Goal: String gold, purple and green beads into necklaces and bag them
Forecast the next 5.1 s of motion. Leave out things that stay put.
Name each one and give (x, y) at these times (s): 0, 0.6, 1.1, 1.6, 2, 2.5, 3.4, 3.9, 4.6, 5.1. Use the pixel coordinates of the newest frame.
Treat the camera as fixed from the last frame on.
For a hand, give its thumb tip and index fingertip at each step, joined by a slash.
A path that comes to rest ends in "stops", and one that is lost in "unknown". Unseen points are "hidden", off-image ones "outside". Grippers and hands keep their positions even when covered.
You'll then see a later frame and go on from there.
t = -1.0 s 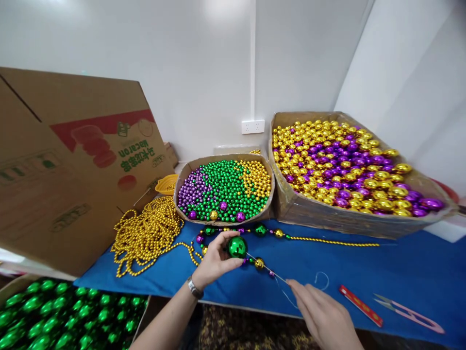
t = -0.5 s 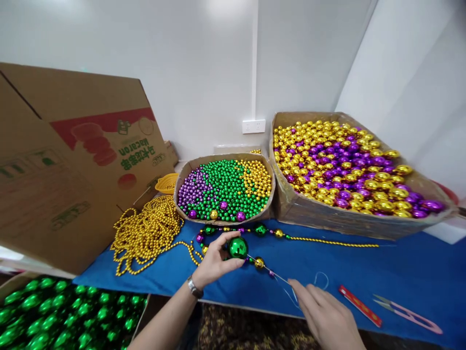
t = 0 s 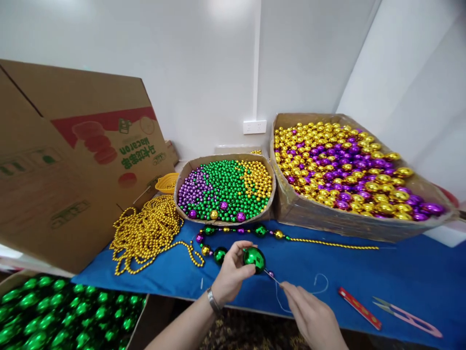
large green bead: (254, 260) (255, 258) (283, 264) (288, 259) (288, 251) (286, 253) (294, 279) (303, 280) (293, 277) (294, 280)
long beading needle with thread: (270, 276) (271, 274) (271, 249) (276, 245) (276, 237) (297, 264) (286, 242) (280, 235) (278, 244) (283, 247)
small gold bead: hidden hidden hidden hidden (265, 220) (275, 239) hidden hidden hidden hidden
medium purple bead: (241, 217) (241, 217) (241, 217) (241, 217) (241, 217) (241, 217) (243, 217) (254, 216) (256, 223) (271, 230)
left hand: (257, 268)/(251, 245) (263, 268)/(254, 245) (249, 210)/(249, 205) (259, 195)/(259, 193) (265, 219)/(266, 216) (278, 239)/(277, 235) (246, 218)/(248, 213) (251, 212)/(254, 209) (260, 229)/(258, 214) (273, 236)/(271, 220)
right hand: (293, 296)/(281, 284) (290, 293)/(279, 281) (300, 286)/(291, 275) (305, 279)/(295, 269) (304, 273)/(294, 264) (300, 271)/(292, 263) (296, 262)/(286, 257) (301, 258)/(290, 250) (302, 266)/(290, 258) (303, 266)/(290, 258)

